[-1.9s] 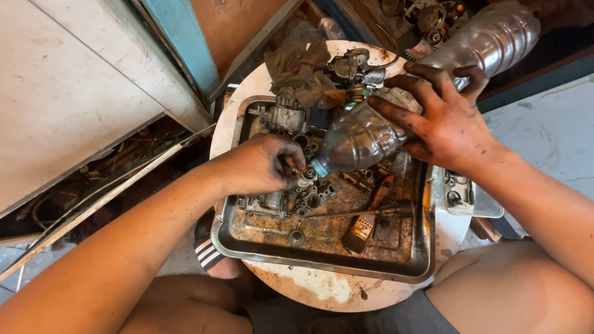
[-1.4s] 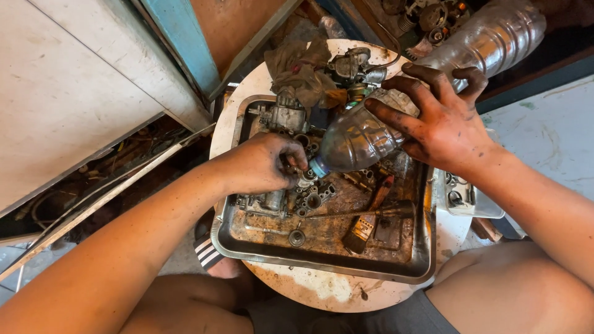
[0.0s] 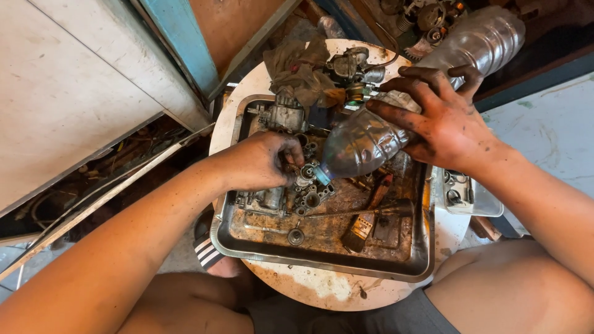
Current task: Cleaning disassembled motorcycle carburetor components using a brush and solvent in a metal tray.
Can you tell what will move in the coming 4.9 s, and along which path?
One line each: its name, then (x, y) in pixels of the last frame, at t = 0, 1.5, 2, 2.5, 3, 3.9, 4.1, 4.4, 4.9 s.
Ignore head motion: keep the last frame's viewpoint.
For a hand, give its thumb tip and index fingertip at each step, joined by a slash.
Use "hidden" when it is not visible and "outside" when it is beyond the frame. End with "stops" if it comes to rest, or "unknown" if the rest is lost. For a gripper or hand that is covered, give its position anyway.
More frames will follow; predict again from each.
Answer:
clear plastic bottle with blue cap: (423, 93) (416, 97) (439, 65) (440, 67) (433, 70) stops
left hand: (292, 184)/(300, 169) (290, 182)/(300, 169) (291, 175)/(312, 170) (305, 169)/(315, 163) (298, 185)/(321, 166) (289, 185)/(313, 168) (290, 190)/(312, 174) (292, 187)/(313, 168) (290, 192)/(314, 165)
right hand: (412, 145)/(374, 104) (402, 151)/(372, 97) (414, 111)/(500, 46) (405, 106)/(469, 36) (403, 108)/(455, 49) (406, 105)/(468, 39) (407, 105)/(465, 39) (406, 105)/(465, 40) (405, 105)/(460, 44)

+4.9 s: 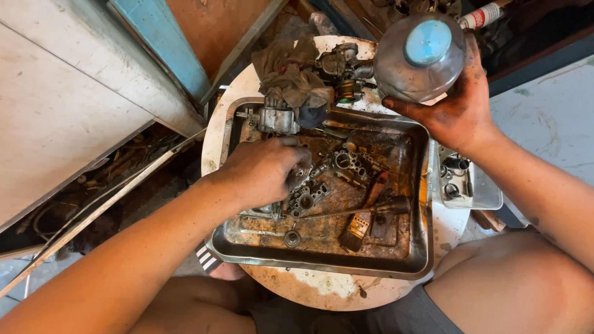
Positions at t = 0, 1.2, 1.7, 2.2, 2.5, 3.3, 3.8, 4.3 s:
clear plastic bottle with blue cap: (420, 58) (422, 59) (455, 52) (458, 53) (457, 54) (453, 55) (451, 54) (454, 50)
left hand: (281, 192)/(305, 165) (278, 183)/(298, 173) (286, 195)/(306, 165) (288, 185)/(303, 171) (281, 190)/(301, 170) (279, 194)/(293, 171) (295, 181)/(303, 168) (292, 185)/(303, 173)
right hand: (392, 99)/(444, 33) (393, 101)/(456, 31) (413, 85)/(485, 43) (421, 80)/(489, 35) (419, 82)/(486, 34) (418, 81)/(489, 43) (415, 81)/(475, 43) (425, 72)/(489, 35)

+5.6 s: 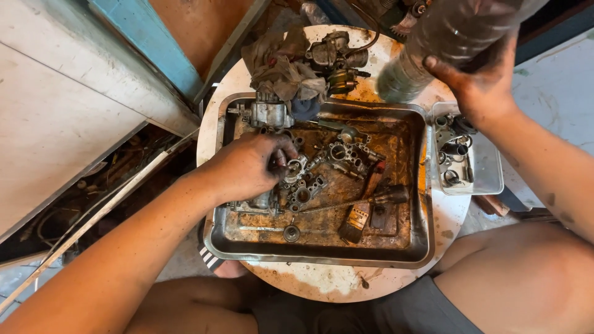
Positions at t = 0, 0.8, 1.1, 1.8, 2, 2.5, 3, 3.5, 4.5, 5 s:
clear plastic bottle with blue cap: (450, 35) (408, 69) (406, 70) (407, 71) (407, 71) (408, 69) (409, 68) (443, 26) (437, 39) (437, 39)
left hand: (282, 178)/(296, 159) (268, 180)/(282, 166) (268, 181)/(282, 166) (267, 179)/(282, 164) (267, 178)/(282, 165) (267, 178)/(282, 165) (270, 180)/(285, 161) (287, 169)/(298, 158) (273, 156)/(283, 139) (269, 145)/(279, 135)
right hand: (425, 66)/(486, 1) (405, 80)/(358, 84) (406, 79)/(358, 86) (398, 80)/(358, 86) (399, 87)/(360, 88) (395, 90)/(360, 83) (402, 113)/(376, 68) (412, 62)/(475, 7) (491, 56)/(511, 22) unknown

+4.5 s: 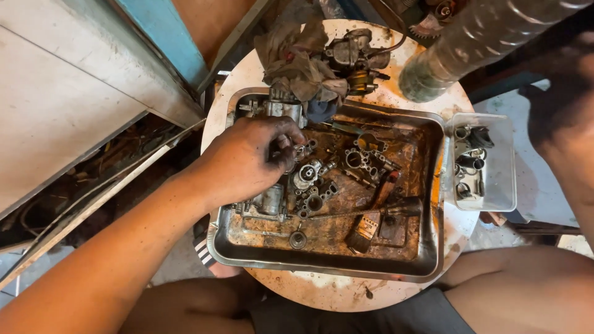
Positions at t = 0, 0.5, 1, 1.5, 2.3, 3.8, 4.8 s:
left hand: (289, 164)/(301, 146) (286, 152)/(298, 142) (289, 162)/(302, 145) (298, 166)/(306, 157) (298, 170)/(301, 166) (292, 176)/(299, 171) (302, 180)/(310, 153)

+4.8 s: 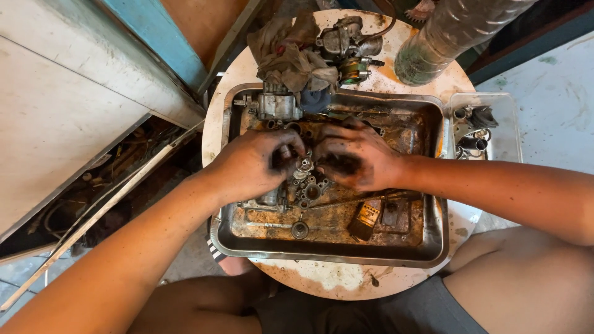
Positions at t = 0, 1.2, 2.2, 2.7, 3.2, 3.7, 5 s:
small round metal disc: (300, 229) (300, 229) hidden hidden hidden hidden (316, 155)
left hand: (296, 165)/(304, 139) (293, 170)/(305, 139) (299, 173)/(303, 157) (278, 175)/(304, 126) (276, 174)/(300, 123) (280, 174)/(296, 123) (285, 178)/(296, 143)
right hand: (317, 171)/(316, 163) (324, 174)/(326, 173) (307, 232)/(301, 228) (321, 234)/(304, 229) (326, 234)/(304, 228) (328, 226)/(308, 227) (323, 154)/(323, 152)

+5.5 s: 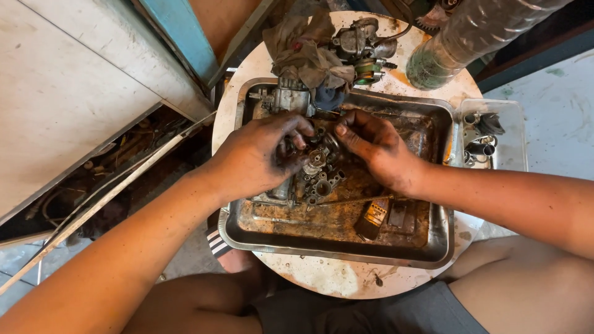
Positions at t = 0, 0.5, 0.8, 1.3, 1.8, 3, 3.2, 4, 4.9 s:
carburetor housing with round silver valve: (320, 174) (320, 174) (320, 174) (320, 174) (320, 174) (332, 210) stops
small round metal disc: (331, 142) (331, 139) (329, 137) (325, 143) hidden hidden hidden (359, 141) (395, 144)
long screwdriver with dark handle: (369, 199) (369, 199) (369, 199) (369, 199) (369, 199) (383, 219) (391, 234) stops
dark carburetor plate with round ports: hidden hidden hidden hidden hidden (386, 136) (381, 140) (362, 156) (393, 155)
left hand: (303, 163)/(308, 135) (330, 152)/(323, 131) (328, 152)/(327, 126) (319, 151)/(316, 142) (289, 133)/(301, 120) (295, 217)/(309, 200) (287, 172)/(306, 159) (311, 155)/(316, 152) (369, 142)/(380, 128)
right hand: (339, 129)/(332, 134) (337, 129)/(333, 134) (343, 127)/(337, 134) (334, 148)/(329, 144) (337, 133)/(332, 125) (390, 203)/(362, 193) (368, 169)/(350, 149) (364, 176)/(357, 127) (411, 143)/(404, 130)

